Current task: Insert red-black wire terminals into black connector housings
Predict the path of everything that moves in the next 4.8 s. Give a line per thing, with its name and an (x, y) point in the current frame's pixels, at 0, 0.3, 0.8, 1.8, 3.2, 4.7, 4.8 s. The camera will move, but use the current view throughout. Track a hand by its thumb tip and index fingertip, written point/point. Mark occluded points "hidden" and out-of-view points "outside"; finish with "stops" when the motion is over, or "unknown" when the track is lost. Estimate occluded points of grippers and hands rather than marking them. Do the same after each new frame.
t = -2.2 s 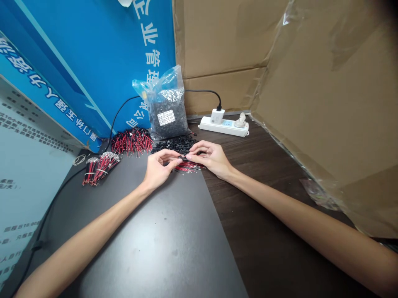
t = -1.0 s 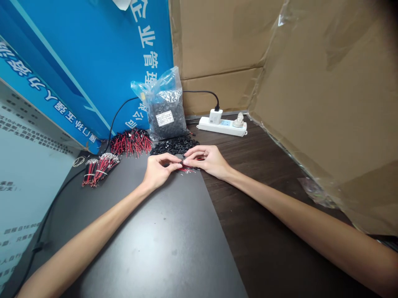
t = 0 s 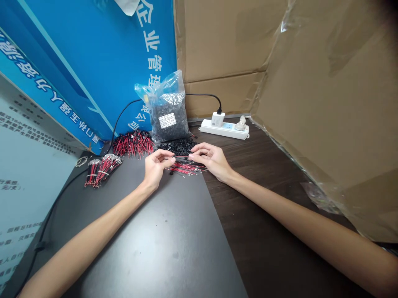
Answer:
black connector housing: (174, 156) (173, 157) (170, 156) (155, 145) hidden hidden hidden
red-black wire pair: (182, 156) (182, 157) (182, 156) (161, 151) hidden hidden hidden
left hand: (176, 160)/(172, 156) (176, 159)/(172, 156) (172, 158)/(168, 155) (156, 147)/(154, 143) (149, 149)/(156, 144) (149, 151)/(161, 145) (147, 150)/(160, 144)
right hand: (188, 156)/(192, 152) (188, 156)/(191, 153) (192, 152)/(193, 150) (196, 156)/(191, 157) (192, 158)/(188, 159) stops

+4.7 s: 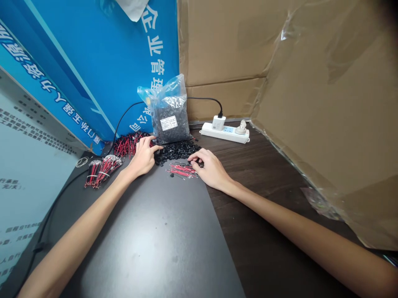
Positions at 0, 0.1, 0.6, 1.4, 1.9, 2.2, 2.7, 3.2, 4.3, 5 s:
left hand: (150, 153)/(162, 147) (148, 152)/(161, 146) (151, 150)/(155, 149) (138, 134)/(135, 131) (147, 156)/(140, 160) (143, 160)/(138, 164) (127, 143)/(124, 148) (150, 149)/(151, 150) (158, 150)/(157, 153) (158, 151)/(159, 153)

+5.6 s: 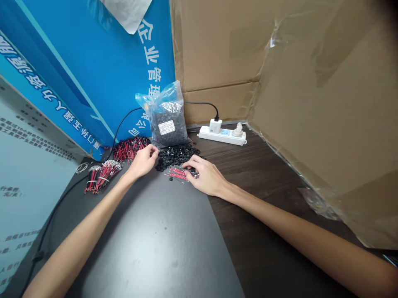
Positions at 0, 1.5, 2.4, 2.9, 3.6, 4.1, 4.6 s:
black connector housing: (157, 151) (172, 157) (175, 159) (178, 158) (173, 157) (176, 158) (178, 161)
left hand: (158, 152)/(158, 155) (171, 159)/(174, 157) (175, 160)/(173, 158) (177, 162)/(178, 157) (172, 159)/(176, 155) (176, 160)/(176, 157) (179, 162)/(172, 161)
right hand: (188, 172)/(182, 170) (189, 172)/(182, 170) (187, 170)/(184, 167) (188, 160)/(192, 163) (189, 164)/(190, 154) (188, 164)/(187, 157) (188, 163)/(186, 162)

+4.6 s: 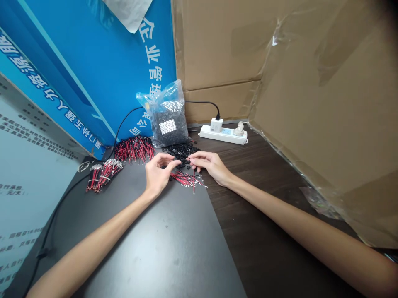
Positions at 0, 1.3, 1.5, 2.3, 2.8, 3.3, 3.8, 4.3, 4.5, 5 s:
black connector housing: (178, 160) (180, 160) (180, 161) (183, 163) (184, 164) (183, 163) (184, 164) (185, 165) (185, 165) (172, 157)
left hand: (180, 161)/(173, 159) (182, 162)/(176, 160) (183, 162)/(177, 160) (185, 164)/(178, 163) (185, 165)/(179, 164) (184, 165)/(183, 162) (184, 166)/(186, 164) (185, 167)/(186, 165) (185, 167)/(186, 165) (173, 160)/(171, 157)
right hand: (188, 162)/(186, 160) (191, 163)/(190, 164) (190, 163)/(190, 164) (188, 163)/(188, 165) (187, 164)/(188, 166) (187, 162)/(189, 164) (187, 166)/(187, 167) stops

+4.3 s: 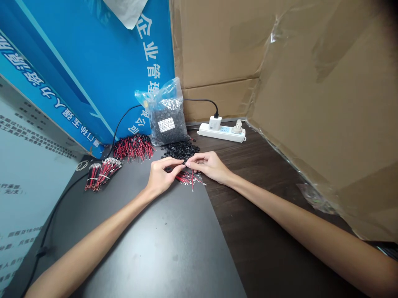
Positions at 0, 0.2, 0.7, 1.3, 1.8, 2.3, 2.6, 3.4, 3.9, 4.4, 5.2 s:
black connector housing: (184, 163) (184, 163) (171, 156) (164, 155) (158, 154) (162, 157) (166, 158) (175, 158) stops
red-black wire pair: (192, 168) (192, 168) (190, 167) (185, 177) (187, 173) (184, 169) (182, 164) (182, 158) stops
left hand: (184, 166)/(185, 164) (184, 165)/(185, 163) (172, 159)/(170, 156) unknown
right hand: (185, 166)/(185, 166) (185, 166)/(185, 167) (188, 166)/(184, 165) (192, 182)/(182, 180) (192, 178)/(183, 174) (186, 170)/(183, 165) (186, 162)/(185, 162) (188, 158)/(188, 154) stops

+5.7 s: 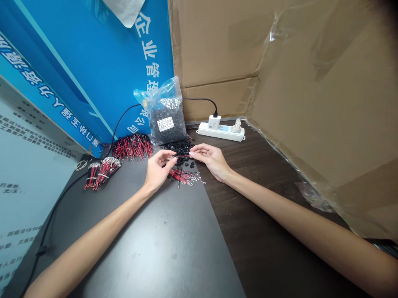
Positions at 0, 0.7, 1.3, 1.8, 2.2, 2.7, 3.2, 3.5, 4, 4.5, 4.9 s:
black connector housing: (175, 156) (176, 157) (177, 156) (178, 158) (180, 158) (182, 161) (182, 163) (182, 163) (182, 162) (180, 160) (177, 158)
left hand: (178, 159)/(175, 155) (179, 160)/(175, 155) (180, 161)/(176, 156) (181, 162)/(177, 157) (181, 161)/(179, 158) (183, 163)/(181, 160) (183, 165)/(182, 163) (183, 166)/(182, 163) (183, 165)/(182, 162) (181, 162)/(180, 159) (178, 160)/(176, 157)
right hand: (189, 154)/(191, 151) (188, 154)/(191, 151) (189, 154)/(191, 151) (187, 158)/(187, 154) (184, 160)/(184, 161) (185, 161)/(185, 164) (185, 164)/(185, 166) (184, 164)/(184, 167) (184, 163)/(184, 165) stops

